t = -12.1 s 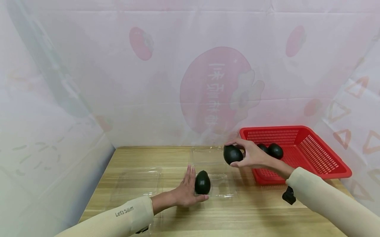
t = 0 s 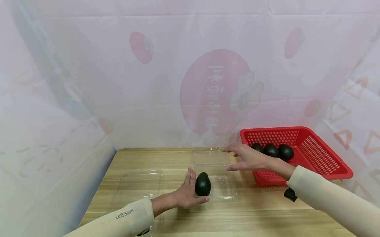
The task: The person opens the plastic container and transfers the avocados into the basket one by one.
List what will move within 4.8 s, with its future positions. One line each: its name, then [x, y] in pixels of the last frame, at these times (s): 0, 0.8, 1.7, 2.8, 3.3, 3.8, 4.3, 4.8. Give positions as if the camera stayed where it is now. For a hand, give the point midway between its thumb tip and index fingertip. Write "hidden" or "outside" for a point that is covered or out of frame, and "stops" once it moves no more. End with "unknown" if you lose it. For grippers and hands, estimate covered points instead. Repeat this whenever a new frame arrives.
dark green avocado: [203, 184] [203, 184] [203, 184] [206, 184] [216, 184] stops

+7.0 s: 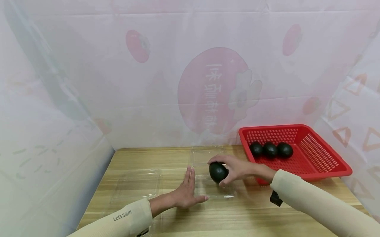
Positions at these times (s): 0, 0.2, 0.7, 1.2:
dark green avocado: [218, 172] [221, 169] [228, 163] [235, 160]
right hand: [208, 174] [210, 171] [217, 164] [224, 161]

